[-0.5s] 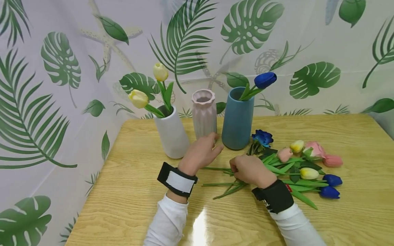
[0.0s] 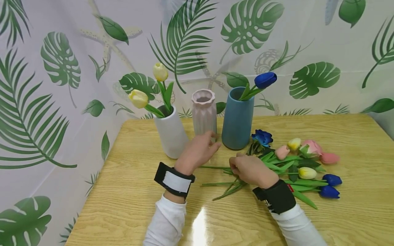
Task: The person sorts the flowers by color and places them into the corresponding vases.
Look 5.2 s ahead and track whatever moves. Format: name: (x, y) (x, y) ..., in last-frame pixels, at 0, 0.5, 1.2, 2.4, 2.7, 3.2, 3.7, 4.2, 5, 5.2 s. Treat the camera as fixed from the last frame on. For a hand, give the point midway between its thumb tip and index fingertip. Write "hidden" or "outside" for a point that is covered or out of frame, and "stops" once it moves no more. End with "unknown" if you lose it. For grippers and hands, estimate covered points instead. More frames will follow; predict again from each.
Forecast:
yellow tulip: (288, 174) (285, 173) (288, 175) (288, 175) (288, 175) (288, 175) (288, 175) (281, 181) (269, 177) (263, 169)
yellow tulip: (291, 147) (285, 141) (286, 138) (281, 140) (280, 141) (261, 151) stops
pink rose: (303, 153) (295, 147) (296, 146) (292, 146) (291, 150) (278, 154) stops
coral pink tulip: (286, 161) (281, 160) (284, 159) (281, 158) (281, 159) (272, 162) stops
pale pink tulip: (278, 154) (275, 150) (276, 147) (271, 141) (271, 143) (271, 148) stops
right hand: (236, 166) (236, 163) (236, 163) (234, 151) (231, 155) (227, 165) (247, 188) (241, 198) (233, 182) (231, 172)

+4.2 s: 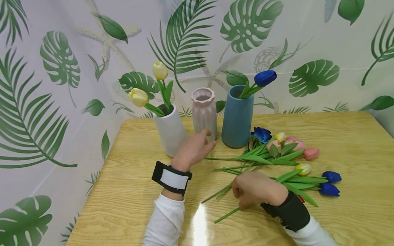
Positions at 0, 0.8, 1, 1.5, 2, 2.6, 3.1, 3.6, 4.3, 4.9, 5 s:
yellow tulip: (281, 178) (269, 175) (263, 167) (260, 163) (257, 162) (262, 146) (258, 145) (275, 140) (282, 177) (234, 123) (226, 113)
left hand: (219, 137) (217, 136) (217, 135) (215, 135) (215, 136) (215, 136) (208, 135) (186, 146) (174, 124) stops
right hand: (242, 196) (233, 181) (231, 170) (241, 151) (235, 152) (235, 153) (236, 151) (235, 151) (225, 144) (188, 116) (184, 112)

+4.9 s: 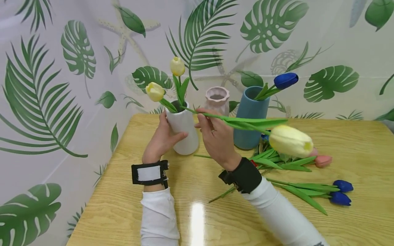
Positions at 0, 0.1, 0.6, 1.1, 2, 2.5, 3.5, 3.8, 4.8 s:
yellow tulip: (249, 124) (241, 114) (178, 94) stops
yellow tulip: (290, 143) (290, 143) (290, 143) (290, 143) (290, 143) (290, 143) (290, 143) (290, 143) (267, 156)
right hand: (203, 115) (199, 110) (191, 106) (193, 111) (195, 115) (205, 132) (229, 158) (233, 165) (237, 184)

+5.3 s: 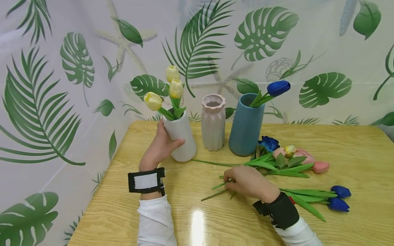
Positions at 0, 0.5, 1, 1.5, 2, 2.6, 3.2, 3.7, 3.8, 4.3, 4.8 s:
yellow tulip: (263, 160) (260, 148) (260, 152) (262, 153) (261, 153) (258, 154) (251, 158) (240, 165) (234, 168) (237, 162) (251, 155)
right hand: (228, 180) (230, 147) (239, 149) (243, 146) (250, 146) (243, 147) (237, 152) (222, 161) (219, 164) (220, 162) (232, 153)

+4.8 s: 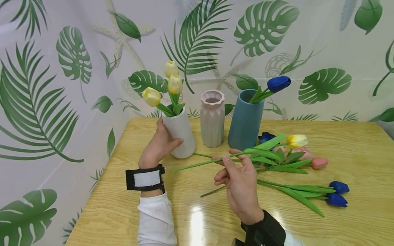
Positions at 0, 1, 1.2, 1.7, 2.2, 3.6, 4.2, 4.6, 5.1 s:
yellow tulip: (251, 152) (261, 162) (251, 156) (210, 86) (188, 71) (182, 91) stops
right hand: (231, 150) (218, 129) (209, 125) (194, 101) (190, 105) (204, 163) (221, 190) (220, 189) (221, 179)

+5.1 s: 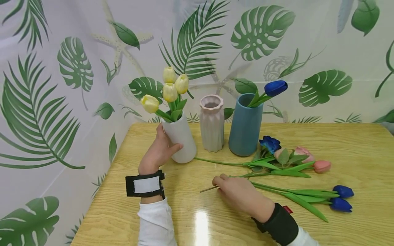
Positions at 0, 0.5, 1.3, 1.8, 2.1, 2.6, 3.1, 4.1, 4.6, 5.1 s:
pink rose: (282, 159) (283, 158) (284, 161) (282, 156) (282, 156) (279, 152) (269, 151) (276, 148) (279, 155) (300, 170)
right hand: (221, 184) (223, 173) (236, 163) (240, 155) (242, 154) (237, 159) (236, 160) (243, 154) (250, 154) (249, 152)

